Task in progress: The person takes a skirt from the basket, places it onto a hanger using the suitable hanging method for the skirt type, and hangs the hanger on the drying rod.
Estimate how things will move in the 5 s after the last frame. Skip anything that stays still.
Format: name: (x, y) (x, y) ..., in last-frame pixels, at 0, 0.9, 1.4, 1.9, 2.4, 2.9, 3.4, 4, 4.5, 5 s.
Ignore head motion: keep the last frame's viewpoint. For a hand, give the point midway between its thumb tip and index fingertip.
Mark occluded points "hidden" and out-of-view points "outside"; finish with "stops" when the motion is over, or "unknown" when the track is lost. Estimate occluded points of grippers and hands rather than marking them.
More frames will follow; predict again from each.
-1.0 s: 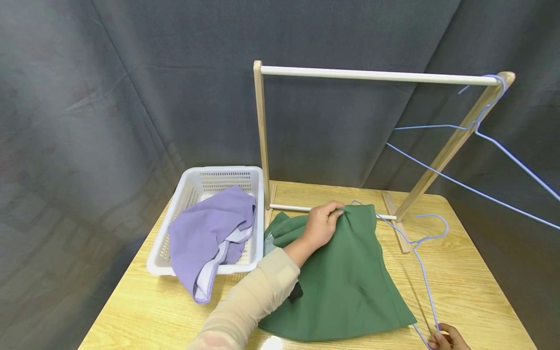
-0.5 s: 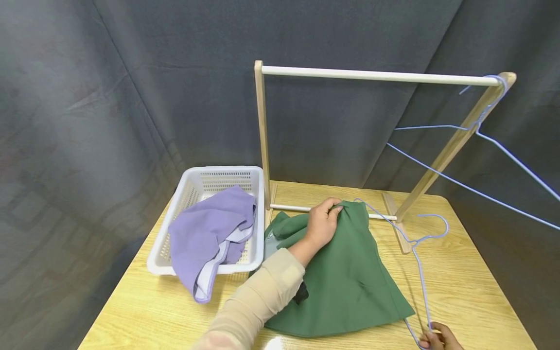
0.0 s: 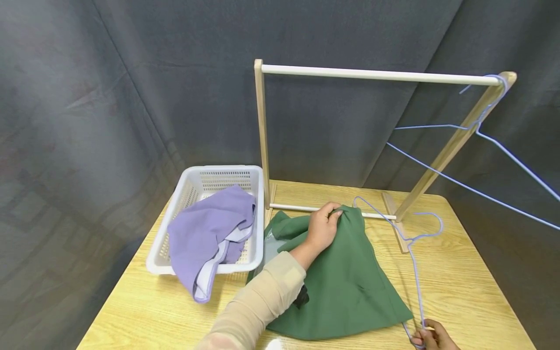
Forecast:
light blue wire hanger: (409, 247) (402, 246) stops
left hand: (347, 210) (342, 222) (334, 233) (335, 249) (328, 257) (327, 258) (336, 246) (343, 236) (348, 233) (350, 233)
right hand: (428, 329) (420, 324) (420, 323) (421, 323) (422, 328) (422, 329) (422, 327) (422, 325) (421, 330) (415, 326)

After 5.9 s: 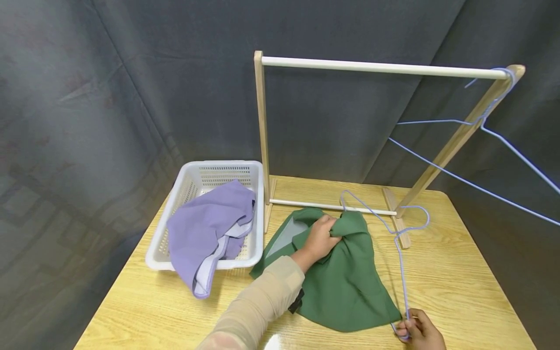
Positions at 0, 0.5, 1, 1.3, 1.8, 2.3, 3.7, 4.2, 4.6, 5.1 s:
light blue wire hanger: (396, 241) (391, 241) (390, 241) (389, 240) (391, 241) (390, 240) (383, 240) (377, 239) (364, 236) (358, 238)
left hand: (348, 229) (347, 226) (343, 228) (340, 228) (333, 230) (330, 232) (321, 226) (327, 216) (336, 217) (345, 214)
right hand: (410, 321) (404, 322) (402, 317) (407, 323) (405, 322) (404, 321) (397, 317) (395, 317) (395, 319) (392, 320)

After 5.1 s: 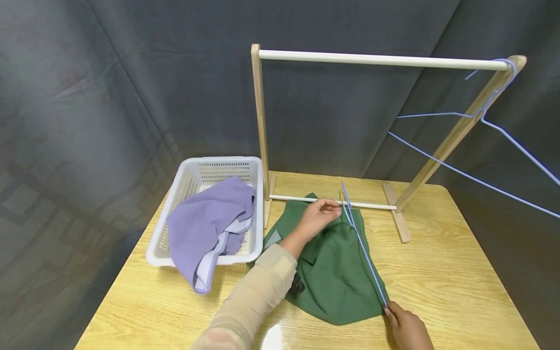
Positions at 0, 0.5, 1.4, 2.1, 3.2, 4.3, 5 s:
green skirt: (330, 262) (330, 262) (331, 263) (331, 263) (334, 264) (339, 263) (341, 262)
light blue wire hanger: (358, 233) (356, 234) (355, 233) (355, 234) (353, 237) (346, 239) (338, 236)
right hand: (392, 314) (391, 314) (401, 309) (393, 304) (388, 292) (398, 289) (409, 284)

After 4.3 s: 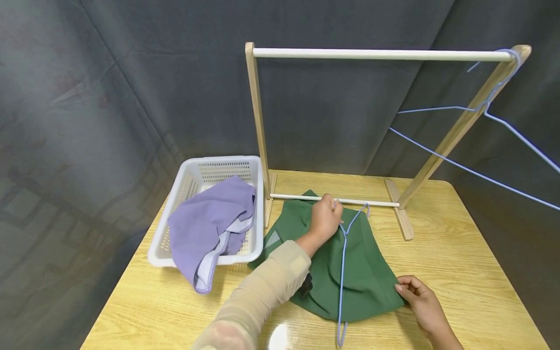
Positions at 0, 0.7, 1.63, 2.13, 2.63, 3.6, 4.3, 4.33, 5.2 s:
light blue wire hanger: (346, 238) (338, 235) (330, 229) (326, 226) (327, 224) (330, 219) (332, 214) (333, 214) (335, 207)
left hand: (341, 207) (335, 205) (326, 199) (323, 197) (322, 194) (333, 187) (335, 180) (335, 180) (337, 169)
right hand: (401, 288) (411, 283) (424, 283) (430, 286) (425, 289) (421, 292) (415, 294) (415, 295) (408, 294)

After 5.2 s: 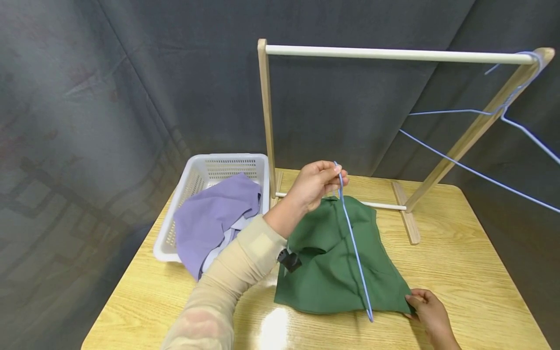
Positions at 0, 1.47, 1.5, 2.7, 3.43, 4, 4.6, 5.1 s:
light blue wire hanger: (344, 208) (347, 196) (347, 196) (349, 194) stops
left hand: (347, 170) (346, 153) (346, 153) (346, 146) (346, 143) (346, 141) (347, 140) (351, 141)
right hand: (414, 298) (405, 287) (404, 287) (401, 279) (396, 275) (389, 272) (382, 266) (386, 271)

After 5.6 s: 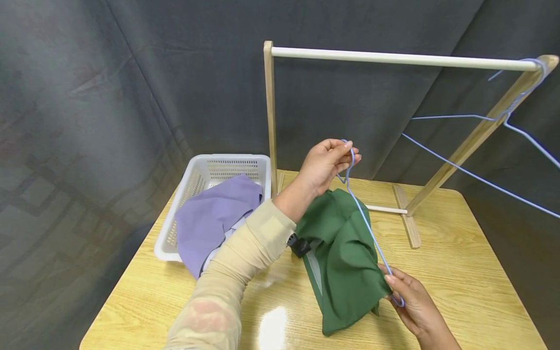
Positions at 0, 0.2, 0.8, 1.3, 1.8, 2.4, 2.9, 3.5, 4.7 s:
light blue wire hanger: (351, 193) (351, 192) (352, 194) (353, 194) (355, 194) (358, 191) stops
left hand: (355, 144) (354, 146) (336, 152) (319, 164) (316, 174) (325, 186) (323, 182) (314, 172) (301, 162)
right hand: (388, 276) (390, 276) (396, 281) (399, 283) (401, 284) (404, 282) (405, 282) (407, 284) (412, 288)

